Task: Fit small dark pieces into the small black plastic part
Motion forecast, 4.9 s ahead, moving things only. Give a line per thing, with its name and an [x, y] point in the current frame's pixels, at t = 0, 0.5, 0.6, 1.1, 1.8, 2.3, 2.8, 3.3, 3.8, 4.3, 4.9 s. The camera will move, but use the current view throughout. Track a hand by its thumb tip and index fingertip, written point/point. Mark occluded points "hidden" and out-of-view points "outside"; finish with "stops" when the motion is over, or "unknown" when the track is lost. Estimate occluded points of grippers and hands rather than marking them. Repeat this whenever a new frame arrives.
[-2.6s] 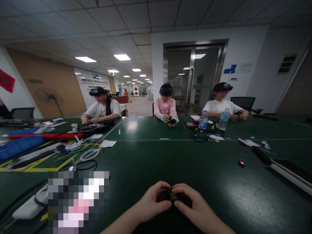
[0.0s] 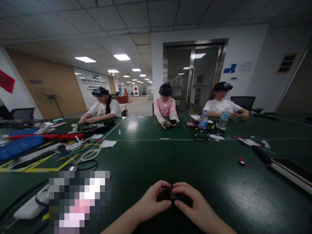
small dark piece: [174, 196] [174, 196] [174, 197] [174, 198] [173, 195] [173, 195] [173, 195] [183, 177] [193, 170] stops
left hand: [172, 206]/[172, 189] [172, 207]/[173, 190] [172, 208]/[173, 190] [171, 207]/[173, 190] [166, 202]/[169, 186] stops
right hand: [176, 202]/[172, 194] [176, 202]/[171, 193] [176, 202]/[172, 195] [178, 204]/[172, 197] [177, 201]/[172, 194] [176, 201]/[171, 194] [176, 201]/[172, 195] [184, 180]/[182, 174] [196, 172]/[193, 169] [195, 174]/[193, 170] [194, 173]/[192, 171]

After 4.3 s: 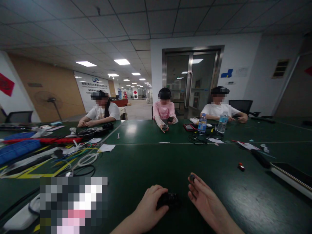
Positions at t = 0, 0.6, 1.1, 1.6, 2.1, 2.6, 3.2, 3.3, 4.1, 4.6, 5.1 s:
small dark piece: [192, 177] [191, 177] [178, 192] [173, 202] [173, 201] [173, 196] [172, 196] [172, 197] [173, 198] [173, 201] [174, 202]
left hand: [165, 210]/[169, 192] [165, 210]/[169, 192] [166, 211]/[169, 192] [166, 209]/[169, 192] [166, 208]/[170, 192] [168, 206]/[166, 181] [169, 205]/[168, 190] [169, 204]/[168, 191] [171, 209]/[169, 192] [172, 212]/[171, 194] [171, 213]/[171, 195]
right hand: [195, 179]/[193, 175] [194, 178]/[191, 176] [178, 196]/[176, 188] [176, 207]/[169, 200] [179, 208]/[173, 192] [178, 202]/[174, 187] [177, 203]/[172, 190] [177, 204]/[172, 190] [176, 204]/[171, 191] [175, 206]/[169, 196] [175, 208]/[171, 200]

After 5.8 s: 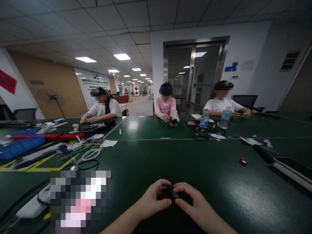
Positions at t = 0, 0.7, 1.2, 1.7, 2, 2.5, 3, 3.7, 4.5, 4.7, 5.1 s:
small dark piece: [175, 196] [175, 196] [176, 195] [175, 195] [176, 196] [176, 194] [177, 193] [187, 176] [189, 174] stops
right hand: [176, 200]/[173, 194] [177, 201]/[172, 194] [176, 200]/[172, 195] [176, 199]/[172, 194] [176, 200]/[172, 194] [175, 198]/[172, 193] [175, 196]/[172, 190] [189, 176]/[186, 172] [191, 175]/[189, 172] stops

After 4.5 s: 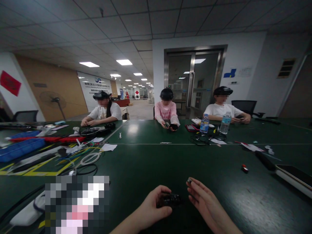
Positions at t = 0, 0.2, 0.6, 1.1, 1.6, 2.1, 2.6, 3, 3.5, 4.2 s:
small dark piece: [189, 181] [190, 181] [190, 180] [191, 180] [190, 181] [191, 179] [191, 179] [187, 182] [176, 199] [176, 199]
left hand: [171, 213]/[171, 194] [172, 213]/[172, 194] [172, 212]/[172, 194] [172, 209]/[172, 193] [173, 208]/[171, 192] [172, 208]/[172, 192] [172, 204]/[170, 192] [172, 208]/[171, 191] [173, 211]/[171, 193] [172, 207]/[171, 192]
right hand: [191, 181]/[189, 178] [192, 181]/[190, 179] [192, 181]/[190, 178] [192, 180]/[191, 177] [192, 181]/[191, 179] [193, 180]/[191, 178] [193, 180]/[191, 179] [190, 184]/[187, 179] [178, 203]/[173, 196] [179, 206]/[173, 198]

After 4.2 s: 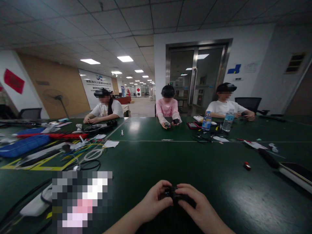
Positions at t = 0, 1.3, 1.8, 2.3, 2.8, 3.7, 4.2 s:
left hand: [173, 202]/[173, 188] [171, 200]/[171, 188] [173, 200]/[171, 189] [174, 202]/[171, 182] [174, 211]/[173, 184] [174, 211]/[174, 188] [173, 208]/[174, 191]
right hand: [181, 201]/[174, 194] [181, 201]/[177, 185] [181, 202]/[177, 185] [181, 200]/[177, 184] [180, 204]/[175, 189] [179, 202]/[173, 192] [180, 202]/[175, 189]

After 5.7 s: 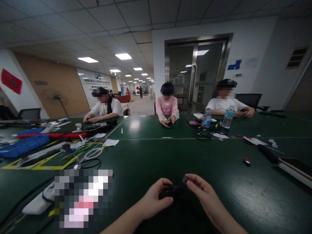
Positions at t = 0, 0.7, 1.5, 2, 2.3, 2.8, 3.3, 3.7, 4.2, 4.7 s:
small dark piece: [185, 179] [201, 169] [198, 169] [179, 187] [176, 193] [177, 191] stops
right hand: [186, 180]/[183, 176] [204, 169]/[201, 168] [199, 171]/[198, 168] [181, 191]/[178, 185] [180, 200]/[174, 192] [181, 197]/[175, 188] [181, 197]/[176, 187] [180, 197]/[178, 194] [180, 198]/[176, 188] [180, 198]/[174, 186]

